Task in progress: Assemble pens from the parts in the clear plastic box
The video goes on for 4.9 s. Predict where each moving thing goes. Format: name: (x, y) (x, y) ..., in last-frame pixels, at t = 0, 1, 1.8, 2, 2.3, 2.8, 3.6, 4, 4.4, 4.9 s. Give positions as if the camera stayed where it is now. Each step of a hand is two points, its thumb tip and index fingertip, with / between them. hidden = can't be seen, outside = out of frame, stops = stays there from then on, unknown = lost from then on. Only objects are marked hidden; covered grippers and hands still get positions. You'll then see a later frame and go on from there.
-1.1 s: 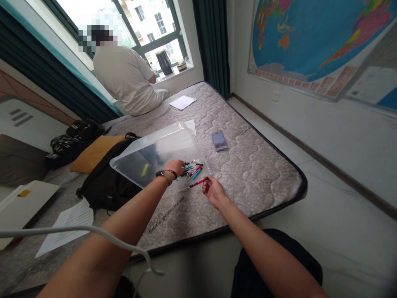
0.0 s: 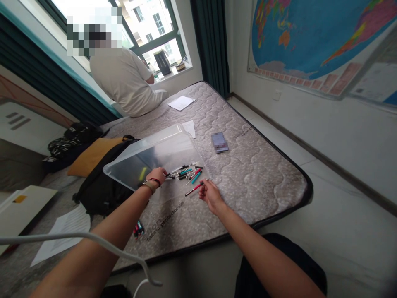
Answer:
red pen with black grip: (194, 190) (193, 189) (196, 187) (194, 185) (188, 194) (186, 199) (188, 202) (189, 200) (190, 201) (192, 197)
small pen tip: hidden hidden (189, 172) (182, 188) (178, 202) (176, 205) (181, 209) (181, 209) (183, 208) (185, 207)
left hand: (165, 177)/(167, 176) (192, 172)/(192, 173) (189, 175)/(188, 174) (183, 189)/(182, 190) (177, 204)/(177, 202) (178, 209)/(176, 204) (184, 212)/(180, 206) (184, 211)/(179, 206) (186, 211)/(180, 205) (188, 209)/(180, 204)
right hand: (203, 179)/(202, 183) (203, 179)/(201, 183) (206, 177)/(204, 180) (207, 176)/(204, 180) (198, 185)/(195, 188) (194, 187)/(197, 193) (194, 191)/(194, 186) (195, 190)/(195, 183) (198, 187)/(197, 182) (199, 184)/(198, 183)

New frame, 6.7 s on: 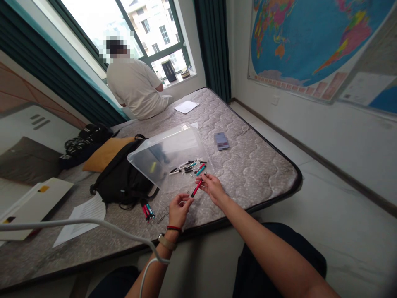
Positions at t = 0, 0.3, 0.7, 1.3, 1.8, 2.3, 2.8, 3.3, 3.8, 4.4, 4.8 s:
red pen with black grip: (197, 189) (196, 191) (192, 192) (140, 212) stops
red pen barrel: (199, 167) (199, 167) (199, 167) (199, 167) (199, 167) (199, 167) (199, 167) (199, 167) (199, 167) (196, 167) (175, 197)
left hand: (194, 198)/(189, 197) (194, 201)/(189, 197) (195, 202)/(195, 202) (146, 222)/(144, 225) (146, 216)/(143, 221) (155, 212)/(146, 204) (153, 212)/(146, 203) (187, 199)/(191, 191) (197, 174)/(197, 171) (192, 170)/(193, 170) (173, 204)/(174, 204)
right hand: (202, 175)/(202, 177) (199, 177)/(200, 179) (192, 183)/(191, 186) (194, 187)/(195, 189) (193, 185)/(194, 188) (193, 185)/(194, 188) (193, 186)/(194, 188) (191, 190)/(191, 192) (190, 187)/(192, 191) (191, 189)/(193, 192) (195, 188)/(196, 191)

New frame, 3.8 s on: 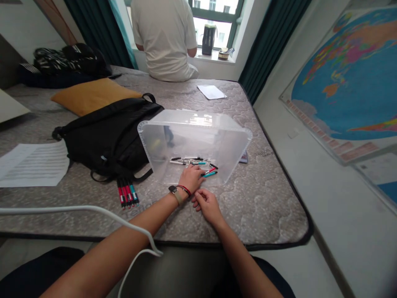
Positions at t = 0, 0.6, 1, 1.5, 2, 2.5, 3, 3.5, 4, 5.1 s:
red pen barrel: (210, 171) (208, 170) (171, 195) (178, 194) (180, 196) (181, 197) (181, 197) (182, 196) (182, 195) (173, 201)
left hand: (205, 178)/(206, 174) (204, 173)/(203, 172) (167, 206)/(167, 204) (171, 205)/(172, 202) (167, 206)/(173, 200) (166, 206)/(173, 200) stops
right hand: (195, 193)/(194, 196) (197, 196)/(196, 199) (200, 196)/(199, 198) (199, 199)/(198, 201) (204, 167)/(204, 167) (213, 162)/(210, 159) (208, 161)/(207, 161) (208, 163)/(208, 163) (205, 163)/(205, 163) (164, 203)/(172, 202)

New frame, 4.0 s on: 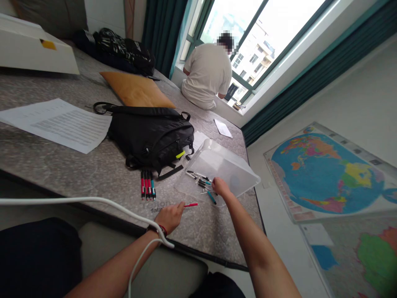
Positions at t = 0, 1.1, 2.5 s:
right hand: (213, 185)/(212, 185) (188, 206)/(190, 208) (202, 197)/(200, 195)

